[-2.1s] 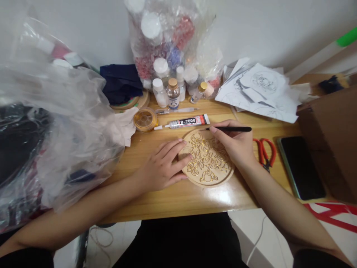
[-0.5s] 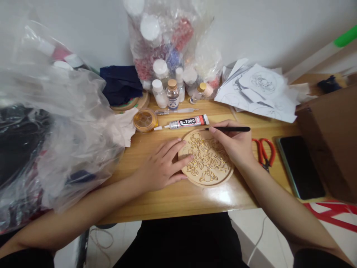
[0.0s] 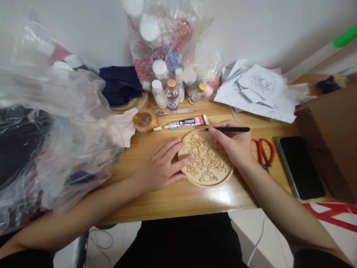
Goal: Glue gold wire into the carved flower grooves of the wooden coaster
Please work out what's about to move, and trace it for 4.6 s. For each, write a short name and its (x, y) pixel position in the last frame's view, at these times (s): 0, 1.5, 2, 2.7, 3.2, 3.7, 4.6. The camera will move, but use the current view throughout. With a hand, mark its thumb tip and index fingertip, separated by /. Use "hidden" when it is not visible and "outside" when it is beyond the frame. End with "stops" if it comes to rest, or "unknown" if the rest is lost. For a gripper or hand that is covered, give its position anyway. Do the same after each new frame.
black tweezers: (226, 130) (226, 129) (226, 129) (226, 129) (226, 129) (227, 129) (220, 143)
left hand: (187, 176)/(191, 158) (186, 176)/(191, 158) (186, 175)/(190, 157) (186, 174)/(189, 156) (185, 173)/(188, 159) (184, 170)/(187, 158) (181, 167)/(185, 161)
right hand: (209, 128)/(211, 128) (209, 129)/(211, 128) (209, 128)/(211, 128) (209, 128)/(211, 129) (210, 128)/(211, 128) (209, 128)/(211, 129) (202, 148)/(202, 145)

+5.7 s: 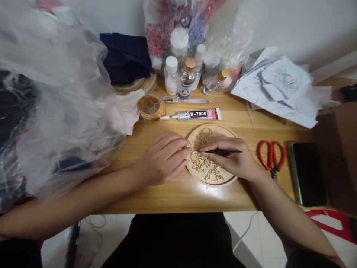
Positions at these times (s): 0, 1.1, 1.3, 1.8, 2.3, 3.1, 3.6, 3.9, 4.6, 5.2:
black tweezers: (221, 151) (221, 151) (225, 148) (228, 146) (229, 145) (222, 150) stops
right hand: (204, 155)/(202, 156) (203, 156)/(203, 155) (205, 152)/(205, 150) (206, 150)/(207, 147) (207, 148)/(208, 146) (205, 154)/(204, 155) stops

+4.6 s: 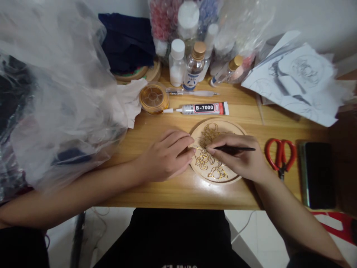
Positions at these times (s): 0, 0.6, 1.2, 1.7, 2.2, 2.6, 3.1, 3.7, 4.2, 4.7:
black tweezers: (229, 148) (229, 150) (230, 149) (230, 149) (230, 149) (230, 150) (230, 150) (229, 152) (229, 151) (242, 144)
right hand: (209, 151)/(209, 152) (209, 153)/(208, 152) (210, 151)/(209, 152) (209, 151)/(209, 153) (209, 151)/(209, 153) (210, 151)/(209, 153) (210, 151)/(209, 154) (210, 153)/(208, 155) (210, 152)/(209, 153) (215, 145)/(216, 145)

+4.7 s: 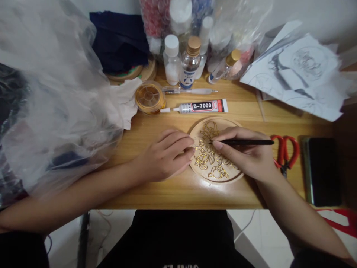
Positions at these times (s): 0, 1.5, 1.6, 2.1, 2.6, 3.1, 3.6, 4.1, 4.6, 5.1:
black tweezers: (242, 142) (242, 143) (242, 143) (242, 143) (242, 141) (242, 141) (242, 141) (233, 146) (225, 149) (226, 149)
left hand: (189, 157)/(193, 152) (189, 155)/(193, 154) (188, 155)/(192, 155) (188, 155)/(190, 156) (189, 157)/(192, 152) (189, 159)/(190, 157) (187, 163)/(185, 162) (188, 158)/(194, 152) stops
right hand: (214, 144)/(214, 144) (214, 145)/(214, 146) (214, 145)/(214, 146) (215, 144)/(215, 145) (215, 143)/(216, 143) (216, 142)/(216, 143) (215, 143)/(216, 143) (210, 151)/(208, 148) (206, 152)/(204, 152) (206, 153)/(204, 152)

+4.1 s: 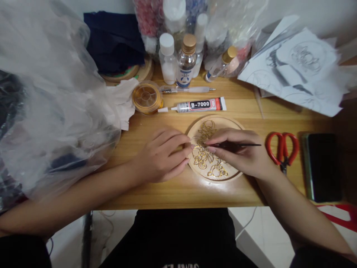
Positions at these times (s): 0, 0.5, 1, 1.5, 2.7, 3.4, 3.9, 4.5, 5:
black tweezers: (231, 144) (224, 147) (224, 147) (224, 148) (243, 139) (246, 144) (233, 172) (214, 161) (240, 140)
left hand: (187, 157)/(192, 151) (187, 157)/(194, 151) (187, 156)/(193, 151) (187, 155)/(193, 151) (181, 133)/(189, 133) (183, 132)/(180, 142) (191, 153)/(198, 148) (193, 155)/(198, 149) (191, 150)/(179, 148)
right hand: (208, 149)/(207, 147) (204, 151)/(203, 151) (205, 152)/(203, 151) (205, 151)/(203, 151) (218, 138)/(212, 141) (223, 137)/(210, 144) (203, 153)/(198, 151) (202, 153)/(200, 155) (223, 139)/(217, 144)

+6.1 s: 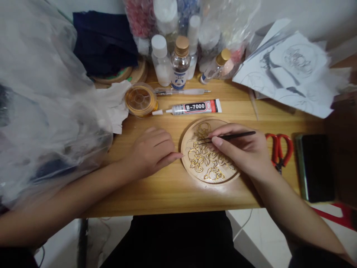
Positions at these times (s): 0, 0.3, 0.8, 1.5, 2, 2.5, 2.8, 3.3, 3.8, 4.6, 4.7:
black tweezers: (226, 137) (221, 143) (230, 139) (232, 145) (231, 159) (217, 195) (233, 178) (264, 110) (181, 265) (305, 162) (288, 147)
left hand: (183, 155)/(169, 158) (184, 153)/(171, 155) (179, 140)/(176, 140) (185, 156)/(185, 155) (185, 165)/(186, 158) (187, 171)/(195, 158) (186, 170)/(196, 158) (181, 152)/(180, 152) (183, 207)/(183, 216) (128, 234)/(116, 239) (133, 246)/(126, 248)
right hand: (211, 141)/(212, 138) (204, 152)/(207, 144) (206, 145)/(210, 138) (217, 150)/(215, 147) (202, 158)/(194, 157) (199, 165)/(192, 164) (202, 156)/(202, 158) (247, 107)/(247, 119) (188, 224)/(177, 220) (299, 149)/(237, 161) (253, 139)/(229, 151)

